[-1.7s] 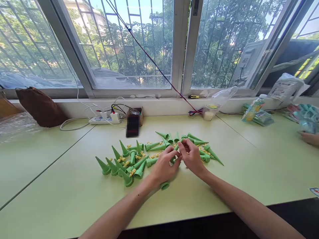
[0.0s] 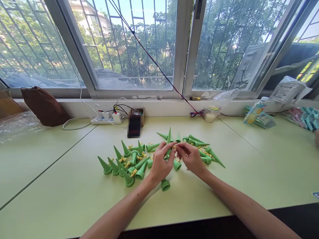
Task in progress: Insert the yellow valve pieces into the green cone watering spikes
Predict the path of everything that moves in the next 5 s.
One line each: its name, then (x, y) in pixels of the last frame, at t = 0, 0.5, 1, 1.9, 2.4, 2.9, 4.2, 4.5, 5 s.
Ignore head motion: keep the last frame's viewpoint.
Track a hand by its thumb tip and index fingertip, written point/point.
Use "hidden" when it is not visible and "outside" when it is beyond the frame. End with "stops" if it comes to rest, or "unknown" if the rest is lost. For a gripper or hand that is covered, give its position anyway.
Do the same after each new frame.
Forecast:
left hand: (174, 150)/(178, 143) (173, 148)/(170, 137) (174, 148)/(173, 148) (171, 147)/(171, 145) (175, 148)/(173, 147) stops

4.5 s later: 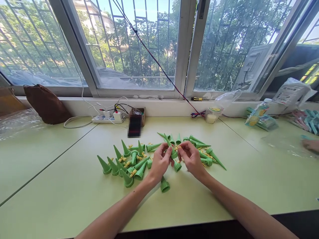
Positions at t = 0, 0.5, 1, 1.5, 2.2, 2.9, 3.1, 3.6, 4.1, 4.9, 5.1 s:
green cone watering spike: (171, 148) (172, 148) (174, 147) (174, 148) (177, 152) (173, 147) (172, 146) (174, 151) (181, 154) (175, 149) (171, 150)
left hand: (175, 146)/(174, 149) (175, 148)/(175, 150) (176, 152)/(175, 153) (176, 152)/(175, 154) (177, 156)/(180, 156) (173, 149)/(175, 147) (174, 149)/(175, 148) (175, 154)/(178, 153) (178, 158)/(185, 153) (180, 154)/(177, 152) (174, 146)/(173, 149)
right hand: (179, 148)/(181, 150) (179, 146)/(181, 151) (179, 147)/(181, 153) (179, 147)/(182, 155) (179, 147)/(185, 156) (179, 145)/(182, 156) (178, 149)/(183, 159) (180, 149)/(184, 161) (179, 146)/(185, 160) (179, 148)/(182, 157) (178, 149)/(179, 157)

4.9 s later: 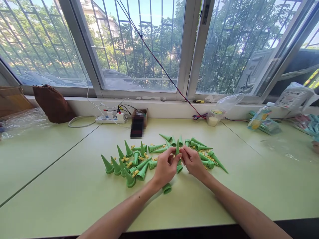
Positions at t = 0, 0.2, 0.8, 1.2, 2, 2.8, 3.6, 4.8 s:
left hand: (182, 155)/(179, 154) (177, 148)/(175, 150) (178, 155)/(181, 152) (179, 156)/(182, 150) (177, 149)/(175, 147) (179, 153)/(176, 145) (170, 146)/(175, 154) (182, 157)/(177, 141)

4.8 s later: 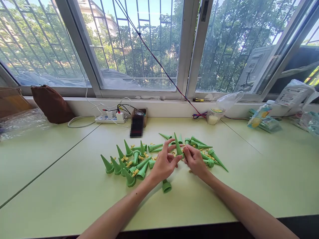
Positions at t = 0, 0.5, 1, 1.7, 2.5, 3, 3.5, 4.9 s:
green cone watering spike: (178, 147) (179, 147) (178, 151) (180, 147) (181, 154) (181, 155) (178, 149) (177, 152)
left hand: (182, 156)/(176, 140) (179, 156)/(177, 142) (178, 156)/(183, 146) (176, 148)/(175, 154) (181, 151)/(177, 162) (182, 155)/(178, 160) (181, 157)/(175, 159) (174, 150)/(178, 158)

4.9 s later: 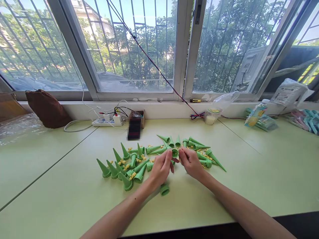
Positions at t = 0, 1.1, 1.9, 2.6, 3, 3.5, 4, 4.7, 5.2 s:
left hand: (172, 152)/(176, 160) (175, 153)/(176, 161) (174, 153)/(177, 160) (174, 153)/(180, 154) (174, 152)/(179, 157) (174, 152)/(175, 161) (174, 152)/(177, 160) (175, 152)/(179, 155) (176, 153)/(180, 156)

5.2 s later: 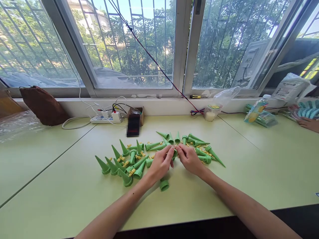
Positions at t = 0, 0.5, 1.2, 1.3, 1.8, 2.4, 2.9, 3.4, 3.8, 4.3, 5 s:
green cone watering spike: (174, 153) (174, 153) (174, 144) (174, 144) (174, 147) (174, 150) (175, 151) stops
left hand: (175, 149)/(179, 153) (173, 150)/(180, 147) (177, 151)/(176, 144) (176, 150)/(176, 147) (177, 152)/(176, 146) (177, 153)/(178, 146) (174, 149)/(180, 151) (173, 147)/(176, 156) (173, 146)/(177, 153) (174, 147)/(175, 152) (175, 147)/(175, 151)

